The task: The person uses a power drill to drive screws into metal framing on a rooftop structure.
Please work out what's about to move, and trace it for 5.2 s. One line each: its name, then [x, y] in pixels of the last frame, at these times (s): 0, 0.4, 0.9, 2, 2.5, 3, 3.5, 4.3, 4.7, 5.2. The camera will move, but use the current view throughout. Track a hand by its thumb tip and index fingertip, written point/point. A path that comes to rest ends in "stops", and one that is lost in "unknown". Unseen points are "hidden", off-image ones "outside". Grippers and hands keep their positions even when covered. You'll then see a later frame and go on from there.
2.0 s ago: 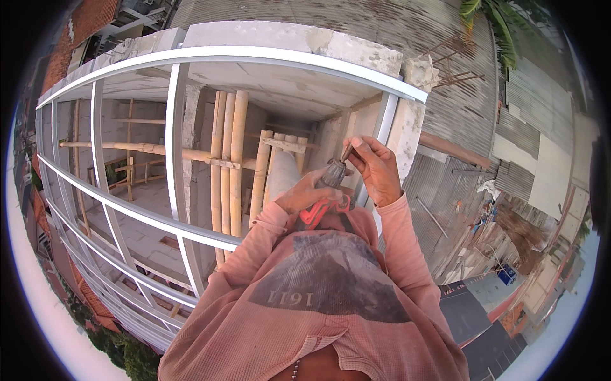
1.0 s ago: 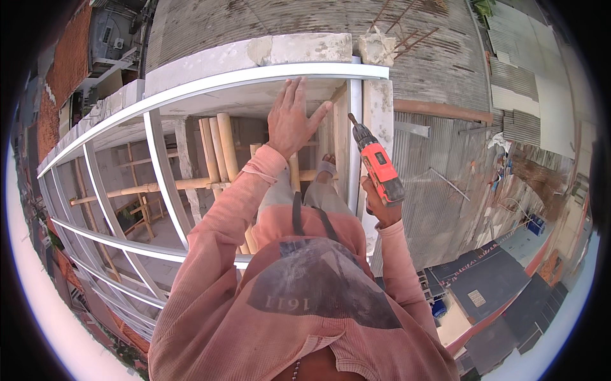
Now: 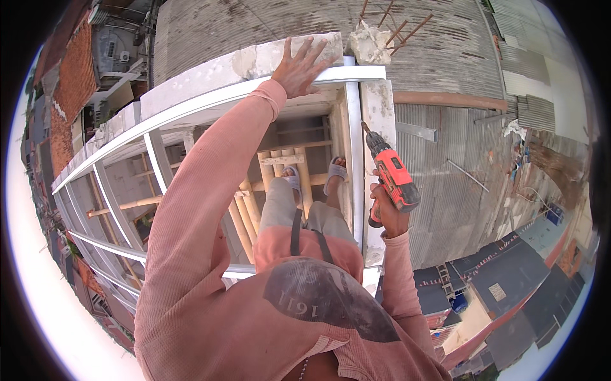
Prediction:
red and black cordless drill: [392, 173] [390, 143] [389, 157] [390, 101] [388, 100] [390, 106] [384, 103] [386, 100] [398, 100] [396, 101]
left hand: [321, 88]/[334, 58] [313, 82]/[321, 63] [313, 82]/[319, 65] [327, 84]/[332, 53] [349, 82]/[358, 95] [351, 71]/[350, 84] [349, 69]/[345, 79] [347, 69]/[347, 87] [352, 70]/[357, 81] [342, 80]/[349, 92]
right hand: [375, 190]/[376, 177] [374, 157]/[377, 153] [373, 165]/[374, 169] [374, 112]/[377, 111] [370, 112]/[376, 107] [371, 116]/[376, 108] [365, 113]/[372, 105] [366, 112]/[373, 105] [377, 108]/[381, 104] [375, 108]/[378, 104]

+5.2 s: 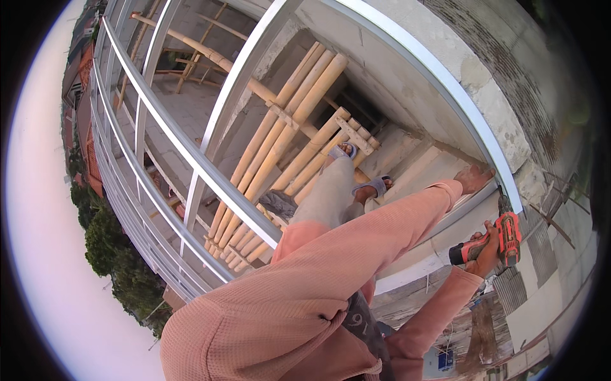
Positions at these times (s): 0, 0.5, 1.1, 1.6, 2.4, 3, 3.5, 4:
red and black cordless drill: [505, 239] [508, 243] [500, 252] [515, 235] outside outside outside outside
left hand: [490, 171]/[478, 176] [272, 24]/[269, 27] [394, 9]/outside [353, 9]/outside [258, 84]/[244, 82] [254, 86]/[242, 88] [257, 84]/[244, 87] [259, 81]/[247, 86]
right hand: [492, 225]/[493, 222] [499, 230]/[495, 226] [488, 244]/[493, 235] [497, 212]/[509, 198] outside outside outside outside

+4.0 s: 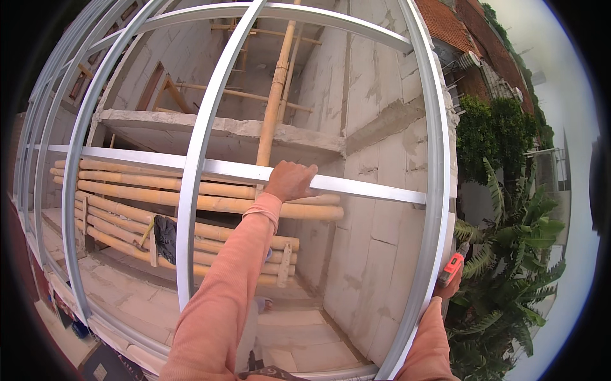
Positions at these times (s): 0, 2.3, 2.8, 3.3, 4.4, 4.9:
red and black cordless drill: [452, 268] hidden [466, 270] [459, 272] stops
right hand: [445, 271]/[460, 264] [428, 283]/[440, 274] [448, 275]/[461, 269] [448, 273]/[459, 268] [447, 265]/[460, 262] [446, 268]/[461, 264]

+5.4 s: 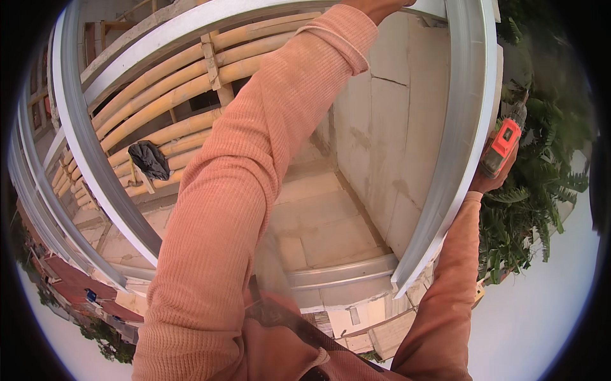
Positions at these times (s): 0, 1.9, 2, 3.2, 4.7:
red and black cordless drill: [502, 145] [498, 139] [498, 139] [386, 352] [386, 313]
left hand: outside [398, 13]/outside [398, 12]/outside unknown
right hand: [493, 134]/[512, 135] [490, 136]/[510, 133] [490, 137]/[511, 134] [376, 350]/[383, 342] [381, 303]/[385, 302]

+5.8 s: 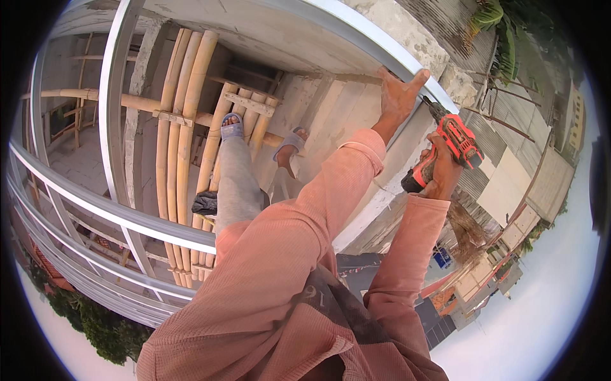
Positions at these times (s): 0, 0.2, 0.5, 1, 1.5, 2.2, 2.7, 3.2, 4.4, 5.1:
red and black cordless drill: [456, 140] [452, 152] [443, 169] outside outside [253, 118] [195, 141] [164, 148] [171, 142] [171, 142]
left hand: [426, 74]/[385, 65] [431, 82]/[390, 71] [422, 75]/[383, 68] [123, 127]/[98, 131] [124, 138]/[107, 132] [122, 133]/[107, 129] [117, 138]/[105, 128] [125, 143]/[118, 140] [127, 134]/[116, 131] [125, 138]/[115, 136]
right hand: [433, 134]/[438, 132] [432, 143]/[436, 141] [425, 161]/[429, 154] [386, 1]/outside outside [271, 114]/[252, 78] [208, 128]/[186, 131] [181, 142]/[168, 142] outside outside

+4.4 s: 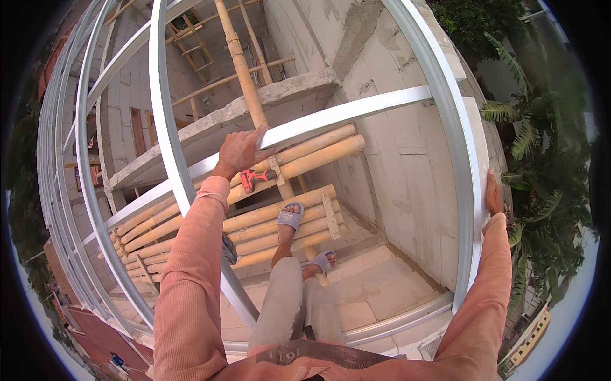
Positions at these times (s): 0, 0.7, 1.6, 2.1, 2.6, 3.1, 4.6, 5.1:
left hand: [275, 151]/[265, 131] [272, 151]/[263, 135] [269, 154]/[256, 137] [267, 155]/[254, 137] [269, 156]/[258, 139] [271, 153]/[260, 138] [372, 139]/[370, 120] [424, 111]/[420, 107]
right hand: [491, 172]/[489, 174] [487, 175]/[485, 175] [486, 178]/[484, 178] [487, 179]/[484, 178] [486, 179]/[484, 181] [488, 180]/[486, 179] [484, 86]/[484, 86] [464, 90]/[468, 97]

